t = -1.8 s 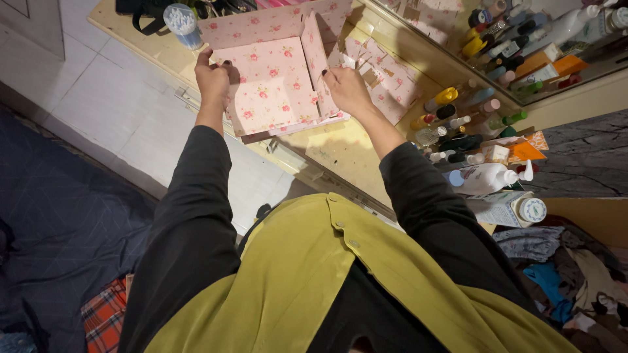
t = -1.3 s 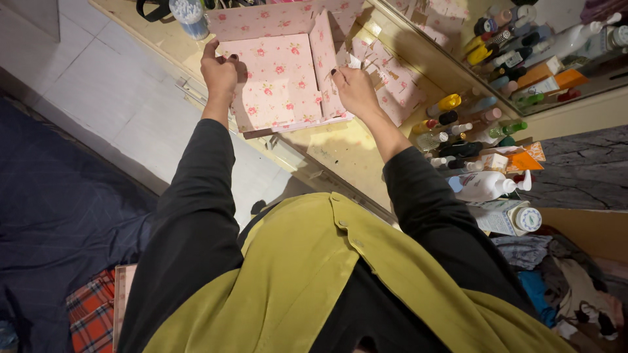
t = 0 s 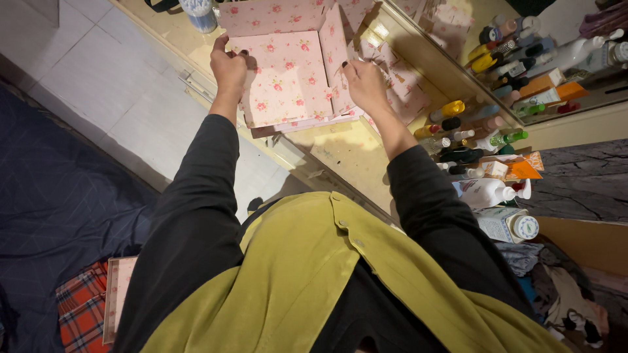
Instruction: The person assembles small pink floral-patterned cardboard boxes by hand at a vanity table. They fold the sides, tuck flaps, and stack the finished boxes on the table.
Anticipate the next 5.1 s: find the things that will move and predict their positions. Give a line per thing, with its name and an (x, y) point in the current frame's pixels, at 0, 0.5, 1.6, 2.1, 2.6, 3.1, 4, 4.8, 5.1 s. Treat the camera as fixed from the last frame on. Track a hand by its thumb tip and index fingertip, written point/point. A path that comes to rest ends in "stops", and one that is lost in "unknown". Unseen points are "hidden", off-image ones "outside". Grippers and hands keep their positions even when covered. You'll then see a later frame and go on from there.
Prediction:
pink floral box frame with shelves: (284, 64) (284, 65) (282, 48) (269, 39) (265, 43) stops
pink floral slotted divider panel: (335, 55) (334, 55) (333, 40) (318, 26) stops
left hand: (244, 54)/(232, 35) (243, 55)/(233, 36) (276, 121)/(282, 117) (283, 87)/(286, 80) (275, 76)/(293, 82) (267, 69)/(289, 80) (269, 71)/(290, 80) stops
right hand: (346, 65)/(346, 72) (346, 63)/(346, 71) (344, 43)/(345, 53) (324, 9)/(327, 18) (324, 12)/(329, 18) (325, 9)/(331, 16) (321, 11)/(325, 16) (326, 17)/(330, 22) (324, 15)/(327, 18)

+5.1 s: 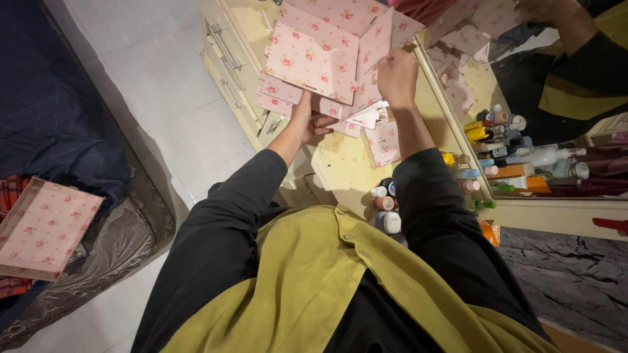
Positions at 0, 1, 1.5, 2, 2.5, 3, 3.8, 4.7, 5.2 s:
pink floral slotted divider panel: (372, 61) (394, 76) (417, 78) (414, 93) (394, 77) (390, 82) (425, 69) (383, 56) (379, 56)
right hand: (385, 58)/(386, 62) (422, 77)/(422, 74) (453, 82)/(455, 76) (446, 82)/(431, 84) (423, 67)/(420, 46) (428, 73)/(440, 38) (430, 101)/(448, 87) (371, 85)/(370, 87) (367, 87)/(363, 89)

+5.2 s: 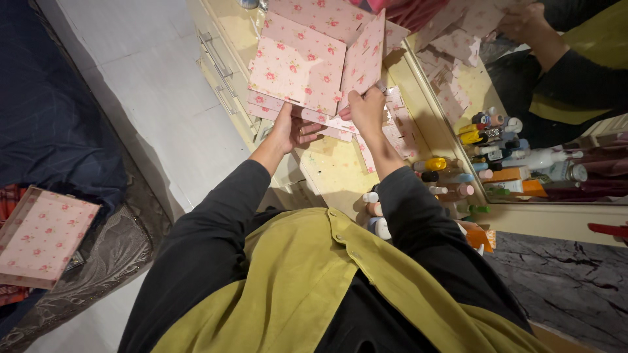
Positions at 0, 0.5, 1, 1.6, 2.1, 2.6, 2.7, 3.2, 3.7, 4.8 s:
pink floral slotted divider panel: (363, 61) (365, 65) (365, 65) (364, 69) (363, 68) (366, 67) (367, 67) (366, 63) (365, 63) (379, 76)
left hand: (293, 98)/(311, 110) (295, 106)/(311, 112) (297, 105)/(311, 111) (295, 108)/(310, 114) (296, 113)/(310, 114) (310, 106)/(313, 106) (312, 107)/(314, 108) (306, 104)/(303, 104) stops
right hand: (353, 91)/(349, 93) (352, 99)/(351, 103) (348, 104)/(350, 108) (369, 88)/(368, 72) (368, 86)/(368, 68) (354, 99)/(352, 103) (356, 98)/(351, 107) (342, 103)/(346, 108) (343, 102)/(346, 99) (399, 93)/(391, 87)

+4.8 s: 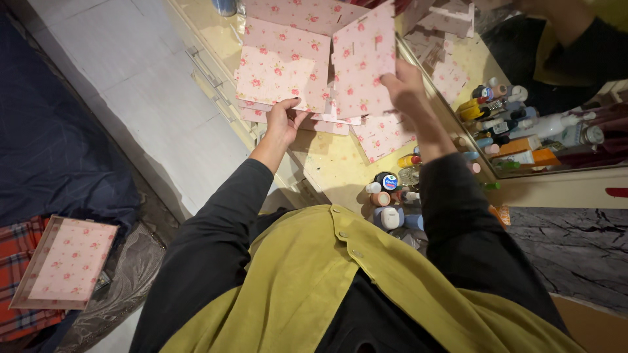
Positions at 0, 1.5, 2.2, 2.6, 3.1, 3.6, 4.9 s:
pink floral slotted divider panel: (364, 63) (345, 69) (343, 66) (337, 65) (344, 68) stops
left hand: (296, 100)/(295, 102) (293, 103)/(296, 106) (285, 97)/(286, 98) (282, 98)/(286, 99) (296, 100)/(299, 103) (304, 104)/(305, 107) (308, 108)/(306, 109)
right hand: (386, 77)/(378, 73) (378, 45)/(361, 49) (365, 45)/(354, 49) (357, 47)/(340, 44) (352, 72)/(360, 34) (357, 73)/(363, 42) (358, 75)/(359, 55)

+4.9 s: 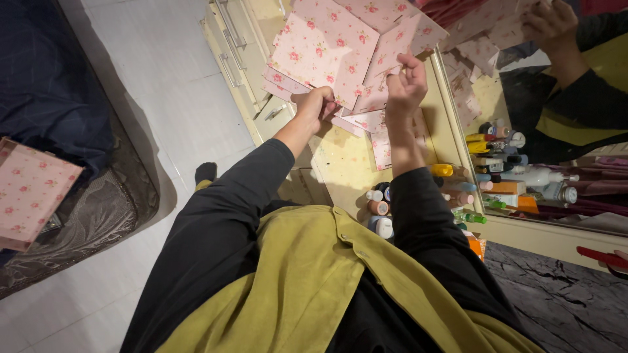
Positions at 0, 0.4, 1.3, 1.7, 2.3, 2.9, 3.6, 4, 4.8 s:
pink floral box frame with shelves: (330, 51) (324, 41) (321, 42) (321, 40) (320, 43) (321, 51) (323, 49) (325, 33) (319, 34)
pink floral slotted divider panel: (387, 64) (381, 60) (375, 56) (375, 56) (373, 57) (373, 61) (372, 58) (368, 54) (362, 60)
left hand: (330, 96)/(327, 96) (328, 92)/(324, 92) (323, 93)/(323, 93) (322, 92)/(321, 93) (323, 93)/(321, 92) (325, 97)/(316, 103) (326, 94)/(324, 95) (311, 88)/(317, 92) (317, 97)/(321, 96)
right hand: (394, 78)/(401, 57) (382, 75)/(377, 66) (377, 67)/(377, 59) (376, 66)/(379, 60) (375, 67)/(374, 58) (378, 69)/(375, 59) (376, 51)/(373, 54) (374, 33)/(374, 43) (359, 53)/(369, 43)

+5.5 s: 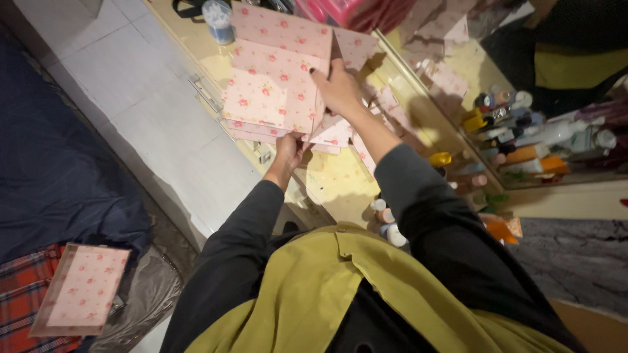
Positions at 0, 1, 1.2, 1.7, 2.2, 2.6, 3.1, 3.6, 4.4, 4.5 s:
pink floral box frame with shelves: (279, 80) (282, 79) (281, 68) (299, 70) (301, 72) (308, 76) (310, 78) (311, 76) (308, 80) (305, 78)
pink floral slotted divider panel: (323, 84) (319, 88) (313, 85) (331, 89) (331, 92) (329, 100) (333, 103) (333, 101) (326, 108) (324, 105)
left hand: (300, 133)/(303, 131) (275, 130)/(282, 120) (271, 116)/(247, 107) (283, 111)/(283, 118) (286, 111)/(284, 118) (289, 115)/(288, 119) (289, 117)/(286, 126) (289, 115)/(286, 125) (281, 117)/(280, 124) (280, 117)/(279, 124)
right hand: (319, 73)/(330, 67) (340, 58)/(343, 32) (343, 56)/(345, 39) outside outside (371, 56)/(367, 47) (361, 59)/(358, 56) (365, 61)/(363, 57) (363, 72)/(362, 68) (360, 73)/(359, 68)

